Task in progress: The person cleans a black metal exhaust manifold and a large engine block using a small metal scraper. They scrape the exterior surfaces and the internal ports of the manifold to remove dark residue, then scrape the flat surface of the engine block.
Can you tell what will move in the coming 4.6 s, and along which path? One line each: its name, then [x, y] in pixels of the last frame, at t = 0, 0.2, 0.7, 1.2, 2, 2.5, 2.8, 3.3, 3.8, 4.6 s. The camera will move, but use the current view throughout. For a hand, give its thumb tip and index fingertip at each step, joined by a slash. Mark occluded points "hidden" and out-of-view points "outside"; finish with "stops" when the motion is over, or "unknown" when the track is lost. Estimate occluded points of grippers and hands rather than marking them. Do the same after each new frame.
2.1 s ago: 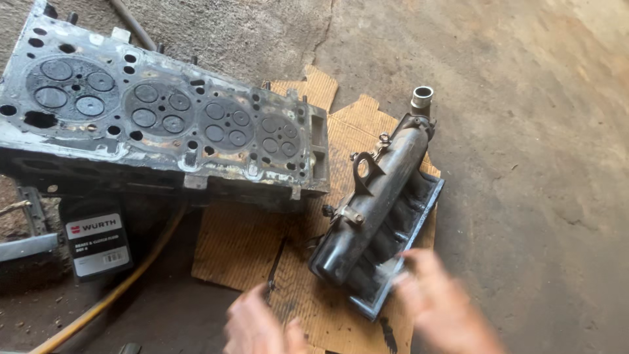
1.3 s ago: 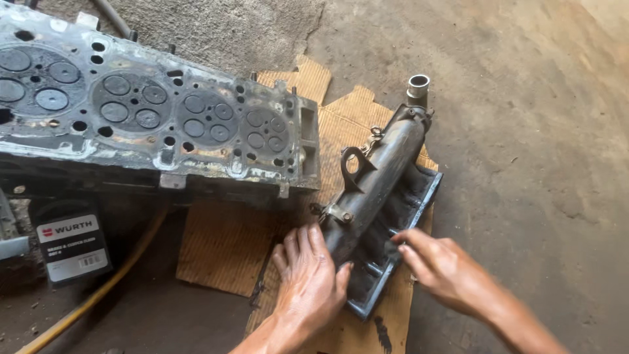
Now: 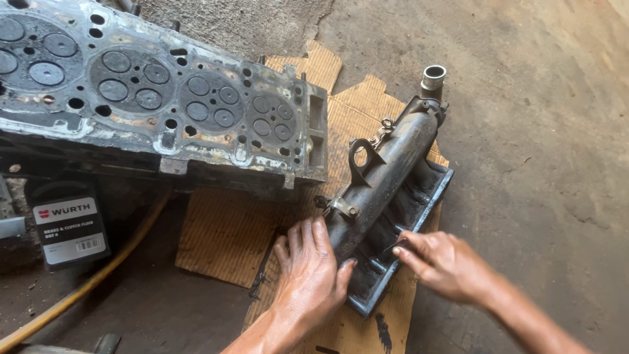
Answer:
small metal scraper: [395, 248] [404, 246] [406, 258] [395, 236] [396, 251] [397, 261] [391, 246] [386, 257] [380, 269] [370, 270]
right hand: [399, 249]/[403, 242] [403, 247]/[411, 250] [418, 252]/[429, 272] [396, 237]/[406, 252] [389, 275]/[394, 273] [406, 259]/[408, 274] [384, 252]/[399, 265] [386, 256]/[402, 266] [391, 265]/[394, 274] [373, 275]/[375, 264]

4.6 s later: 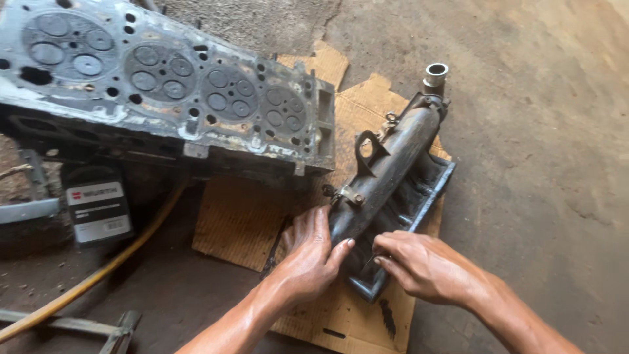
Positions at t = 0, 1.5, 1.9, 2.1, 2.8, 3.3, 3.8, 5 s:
small metal scraper: [376, 258] [377, 274] [388, 293] [374, 285] [375, 280] [388, 284] [374, 279] [301, 299]
left hand: [351, 243]/[327, 207] [343, 235]/[325, 204] [341, 235]/[323, 205] [341, 235]/[324, 205] [340, 237]/[323, 204] [340, 238]/[323, 206] [343, 239]/[326, 205] [280, 309]/[273, 303]
right hand: [379, 263]/[381, 253] [386, 275]/[392, 277] [399, 286]/[399, 303] [385, 277]/[390, 297] [385, 270]/[395, 291] [398, 274]/[400, 301] [385, 272]/[385, 291] [315, 320]/[295, 293]

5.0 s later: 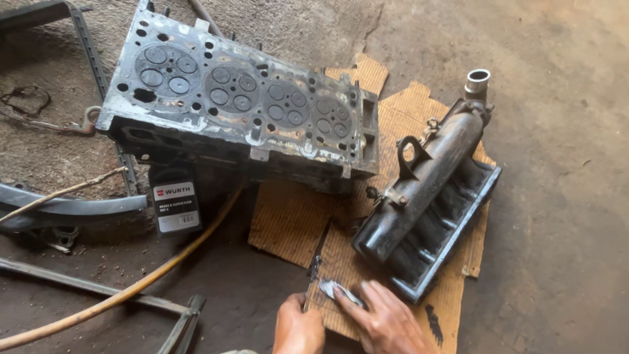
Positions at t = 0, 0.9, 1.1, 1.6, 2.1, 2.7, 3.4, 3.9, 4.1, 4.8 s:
small metal scraper: [340, 293] [405, 284] [409, 285] [398, 281] [421, 310] [417, 308] [408, 294] [425, 264] [416, 233] [429, 222]
left hand: [320, 303]/[312, 297] [371, 253]/[348, 232] [368, 251]/[352, 238] [370, 245]/[355, 240] [369, 246]/[356, 242] [368, 245]/[354, 242] [374, 246]/[362, 242] [363, 249]/[355, 239] [353, 243]/[359, 236] [363, 252]/[357, 236]
right hand: [353, 313]/[335, 287] [432, 304]/[414, 279] [434, 304]/[414, 276] [423, 306]/[404, 278] [429, 332]/[412, 303] [419, 329]/[409, 298] [412, 315]/[393, 279] [421, 266]/[420, 268] [410, 238]/[405, 243] [416, 222]/[411, 221]

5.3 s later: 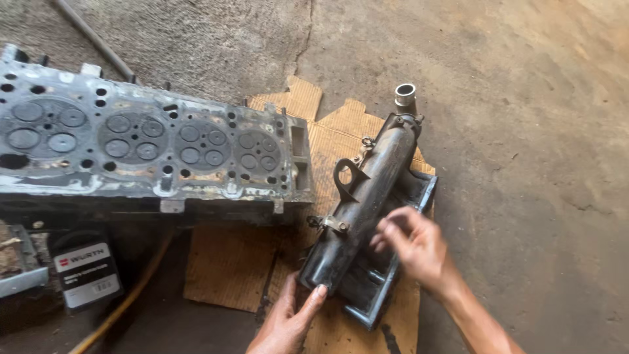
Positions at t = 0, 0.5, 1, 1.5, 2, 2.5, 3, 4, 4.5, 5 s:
black engine manifold: [374, 205] [373, 208] [372, 204] [371, 207] [377, 210] [431, 167] [366, 207] [376, 192] stops
small metal scraper: [389, 227] [385, 213] [375, 231] [380, 236] [452, 222] [510, 229] [434, 282] [415, 224] [414, 230] [404, 237]
left hand: [320, 288]/[311, 273] [326, 293]/[297, 248] [336, 291]/[314, 255] [335, 298]/[311, 253] [355, 267]/[332, 259] [420, 197]/[384, 169] [383, 121]/[345, 134] [351, 176]/[330, 126] stops
right hand: [377, 230]/[373, 232] [369, 226]/[369, 228] [369, 233]/[369, 237] [369, 246]/[368, 247] [453, 221]/[448, 220] [518, 232]/[513, 223] [442, 280]/[431, 276] [419, 219]/[422, 233] [419, 223]/[417, 215] [410, 228]/[404, 226]

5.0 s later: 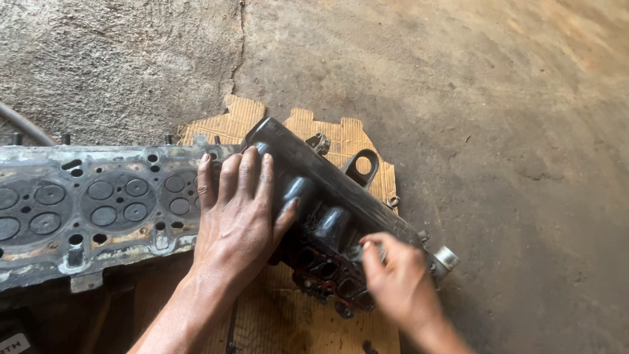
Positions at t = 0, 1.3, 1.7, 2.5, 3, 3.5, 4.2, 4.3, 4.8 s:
black engine manifold: [322, 216] [324, 217] [323, 215] [323, 211] [322, 204] [326, 216] [339, 221] [338, 221] [333, 218]
small metal scraper: [366, 253] [368, 251] [360, 250] [360, 249] [355, 240] [342, 283] hidden hidden hidden
left hand: [294, 206]/[262, 155] [293, 207]/[261, 154] [291, 207]/[260, 155] [302, 199]/[268, 147] [298, 197]/[264, 145] [272, 225]/[242, 153] [280, 222]/[261, 151] [282, 221]/[264, 152] [284, 211]/[262, 151]
right hand: [370, 243]/[365, 240] [377, 241]/[374, 236] [365, 251]/[362, 243] [368, 239]/[360, 240] [364, 228]/[359, 221] [354, 271]/[347, 264] [365, 281]/[349, 267] [369, 273]/[352, 259] [366, 256]/[362, 252]

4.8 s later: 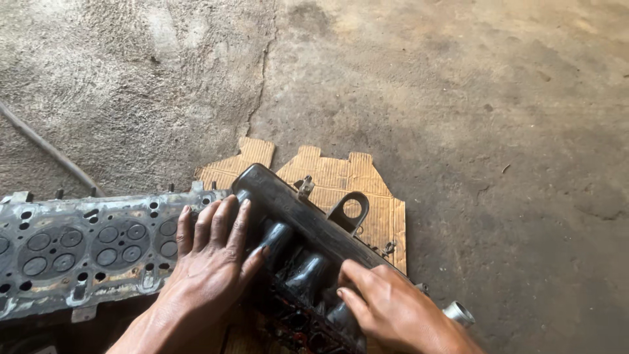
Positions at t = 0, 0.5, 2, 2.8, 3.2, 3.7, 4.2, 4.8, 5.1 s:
black engine manifold: [309, 256] hidden [313, 246] [310, 246] [307, 246] [309, 245] stops
small metal scraper: hidden [330, 294] [346, 296] [361, 286] [357, 292] [356, 301] [340, 292] [365, 276] [352, 285]
right hand: [344, 294]/[346, 288] [339, 287]/[343, 299] [352, 294]/[345, 304] [363, 278]/[364, 267] [358, 282]/[360, 281] [362, 290]/[357, 295] [357, 287]/[350, 293] [366, 267]/[362, 266] [354, 272]/[350, 275]

